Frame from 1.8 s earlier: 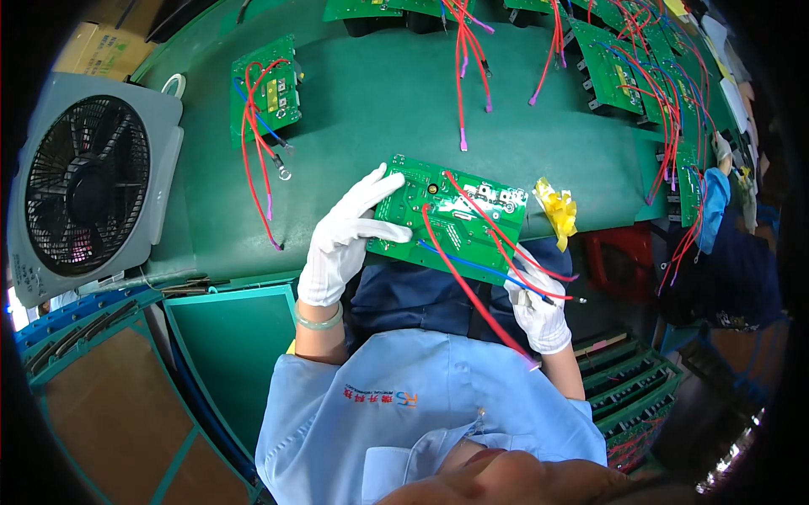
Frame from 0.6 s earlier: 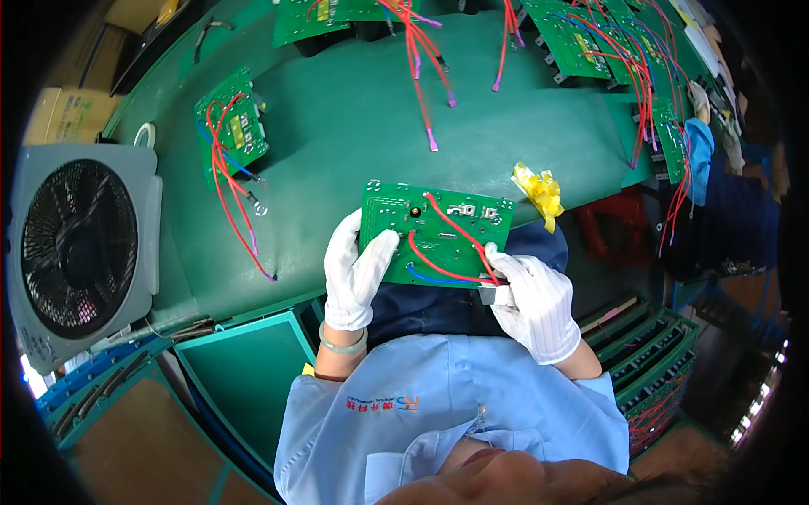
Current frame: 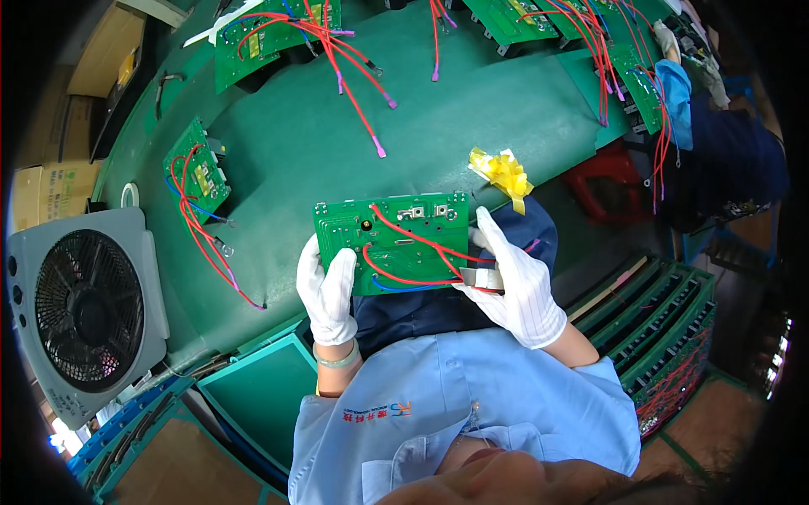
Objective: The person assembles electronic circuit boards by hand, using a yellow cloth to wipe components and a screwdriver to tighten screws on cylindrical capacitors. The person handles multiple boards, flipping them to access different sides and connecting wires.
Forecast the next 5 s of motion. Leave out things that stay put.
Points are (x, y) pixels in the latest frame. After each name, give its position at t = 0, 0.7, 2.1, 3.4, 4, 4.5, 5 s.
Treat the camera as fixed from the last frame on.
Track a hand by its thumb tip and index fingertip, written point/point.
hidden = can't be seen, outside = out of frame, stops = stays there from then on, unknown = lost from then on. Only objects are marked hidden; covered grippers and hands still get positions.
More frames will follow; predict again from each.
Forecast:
green circuit board with wires: (392, 244) (393, 236) (597, 124) (627, 87) stops
green circuit board with wires: (196, 174) (196, 174) (196, 174) (196, 174) (250, 199) (333, 198) (327, 195)
strip of yellow tape: (202, 178) (202, 178) (202, 178) (202, 178) (282, 185) (356, 195) (343, 189)
left hand: (344, 252)/(330, 227) (334, 247)/(322, 222) (559, 44)/(564, 58) (236, 234)/(202, 212) (322, 268)/(290, 222) (278, 158)/(278, 150) (272, 162)/(279, 153)
right hand: (465, 282)/(484, 215) (448, 279)/(477, 197) (573, 174)/(588, 141) (667, 194)/(671, 182) (464, 250)/(452, 230) (544, 214)/(543, 171) (499, 157)/(498, 131)

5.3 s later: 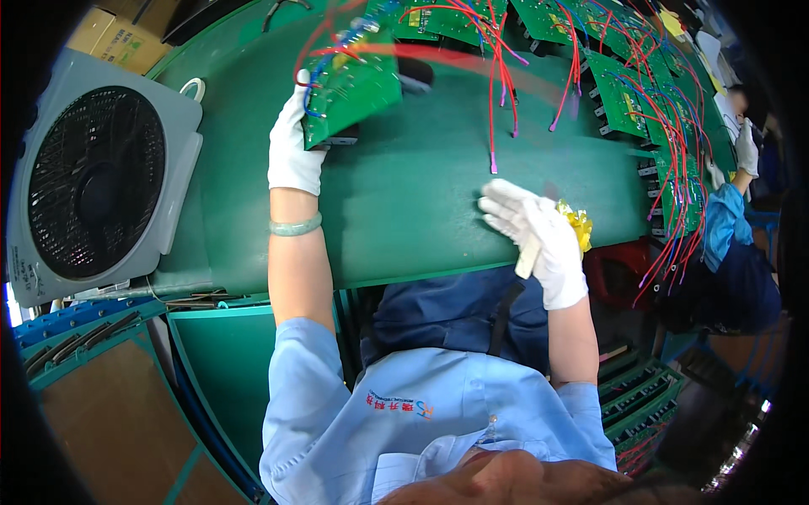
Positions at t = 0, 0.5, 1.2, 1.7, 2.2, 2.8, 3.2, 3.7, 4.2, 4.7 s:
green circuit board with wires: (351, 78) (383, 89) (488, 215) (487, 215) (491, 214) (492, 213) (493, 209) (488, 204) (486, 205) (464, 193)
small flat blade tool: (527, 256) (498, 308) (600, 233) (546, 251) (547, 248) (544, 245) hidden hidden hidden hidden
strip of yellow tape: (348, 53) (377, 55) (516, 220) (513, 220) (516, 218) (520, 219) (515, 212) (623, 173) hidden hidden
left hand: (298, 83)/(318, 75) (312, 87)/(326, 80) (463, 181)/(463, 170) (461, 180)/(460, 168) (467, 179)/(463, 169) (467, 183)/(464, 176) (469, 179)/(465, 171) (464, 172)/(459, 165) (443, 156)/(452, 159) (420, 131)/(429, 142)
right hand: (531, 199)/(500, 184) (483, 309)/(477, 268) (590, 242)/(608, 213) (553, 265)/(560, 247) (549, 262)/(562, 243) (539, 259)/(553, 249) (547, 255)/(541, 215) (630, 219)/(639, 183) (602, 264)/(621, 228) (510, 277)/(512, 253)

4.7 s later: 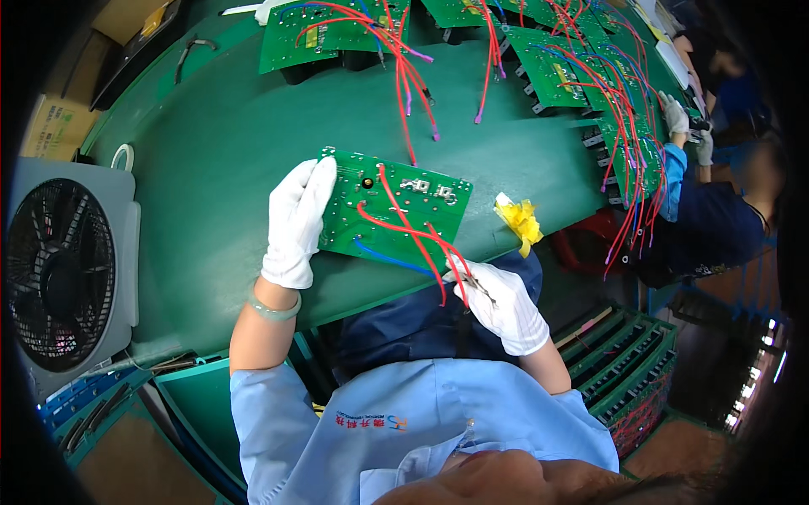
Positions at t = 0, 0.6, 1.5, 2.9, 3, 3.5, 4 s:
green circuit board with wires: (392, 212) (418, 223) (422, 216) (420, 223) (420, 221) (422, 215) (411, 256)
left hand: (328, 162)/(343, 169) (354, 187)/(366, 188) (346, 176)/(367, 184) (353, 175)/(357, 182) (354, 176)/(356, 184) (392, 209)/(382, 170) (396, 227)/(403, 195)
right hand: (458, 287)/(455, 262) (500, 272)/(482, 259) (474, 276)/(474, 259) (471, 279)/(476, 280) (470, 280)/(476, 281) (531, 282)/(540, 237) (461, 227)/(449, 192)

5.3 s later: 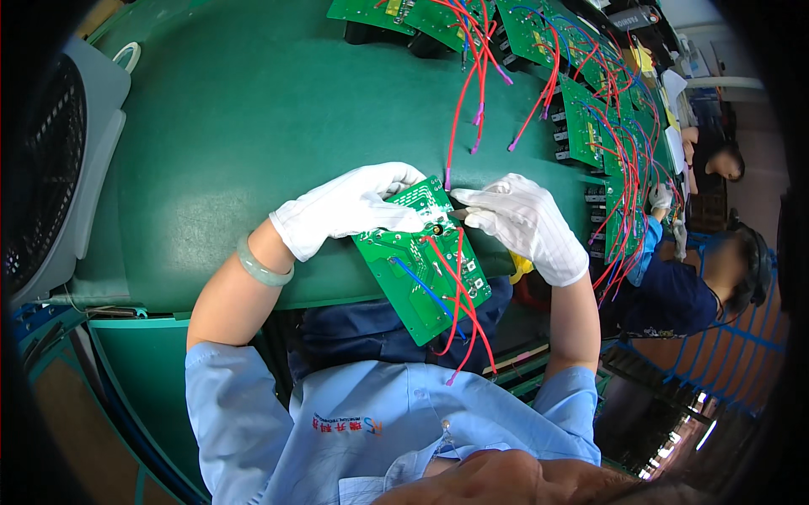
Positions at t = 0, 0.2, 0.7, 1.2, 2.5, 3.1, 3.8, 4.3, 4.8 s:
green circuit board with wires: (423, 259) (422, 259) (418, 259) (419, 259) (437, 163) stops
small flat blade tool: (463, 215) (498, 213) (457, 228) hidden hidden hidden (450, 185) stops
left hand: (425, 225)/(435, 196) (421, 225)/(430, 197) (406, 191)/(416, 184) (409, 194)/(411, 196) (399, 147)/(392, 122) stops
right hand: (472, 228)/(463, 196) (472, 236)/(466, 188) (453, 250)/(439, 209) (463, 230)/(464, 188) (469, 212)/(462, 178) (472, 209)/(460, 175) (465, 211)/(458, 179) stops

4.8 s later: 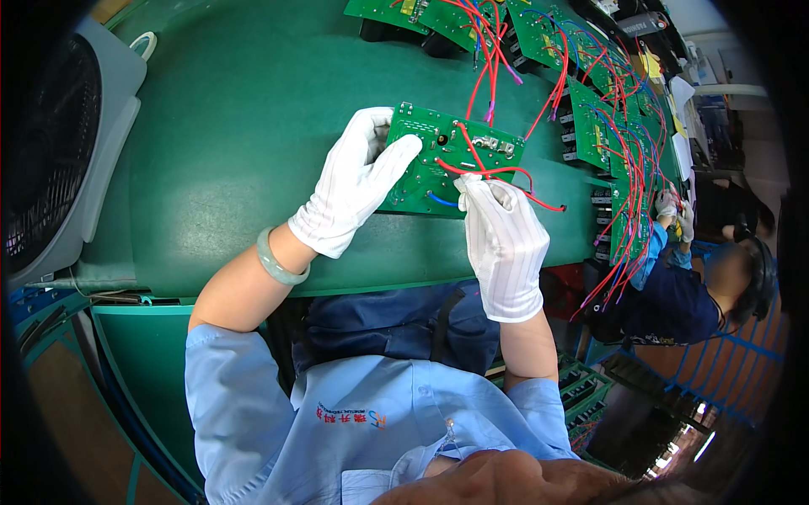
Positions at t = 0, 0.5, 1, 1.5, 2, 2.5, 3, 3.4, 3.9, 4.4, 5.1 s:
green circuit board with wires: (450, 162) (452, 163) (448, 163) (446, 162) (445, 169) (439, 167) (436, 169) (437, 169) (434, 166) (434, 164) (432, 150)
small flat blade tool: (460, 184) (448, 186) (459, 185) (477, 222) (473, 279) (461, 262) (450, 245) (447, 255) (446, 255) (446, 254) (451, 248)
left hand: (414, 146)/(406, 121) (415, 147)/(408, 122) (412, 151)/(404, 122) (406, 144)/(399, 117) (400, 141)/(394, 116) (395, 141)/(388, 116) (389, 144)/(383, 118) (389, 144)/(384, 117) (388, 142)/(381, 117) (390, 139)/(380, 114) (391, 124)/(382, 112)
right hand: (475, 206)/(468, 177) (469, 211)/(461, 178) (475, 203)/(472, 165) (493, 236)/(491, 212) (450, 287)/(477, 292) (452, 255)/(463, 236) (451, 250)/(455, 226) (448, 251)/(453, 231) (449, 249)/(455, 225) (447, 247)/(453, 226) (455, 249)/(454, 224)

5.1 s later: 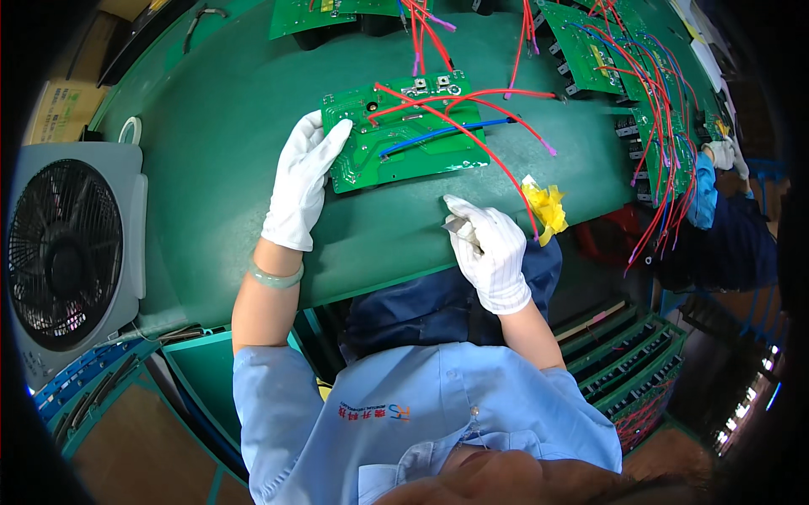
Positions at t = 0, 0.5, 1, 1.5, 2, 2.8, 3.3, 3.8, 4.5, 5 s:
green circuit board with wires: (404, 133) (434, 193) (441, 199) (444, 198) (450, 194) (440, 174) (443, 165) (447, 165) (442, 166) (440, 170)
small flat blade tool: (458, 227) hidden hidden hidden (561, 241) (588, 241) (531, 240) (535, 229) (515, 238) (508, 240)
left hand: (347, 124)/(344, 113) (392, 176)/(395, 154) (383, 175)/(404, 139) (396, 194)/(423, 166) (386, 190)/(421, 162) (374, 164)/(384, 128) (378, 178)/(398, 117) (391, 174)/(398, 116) (378, 179)/(382, 120) (387, 178)/(381, 123)
right hand: (464, 226)/(452, 201) (528, 229)/(554, 189) (563, 198)/(571, 183) (576, 228)/(580, 210) (530, 228)/(533, 203) (575, 219)/(549, 181) (495, 229)/(500, 199) (497, 224)/(500, 198) (479, 233)/(480, 204) (474, 236)/(476, 212)

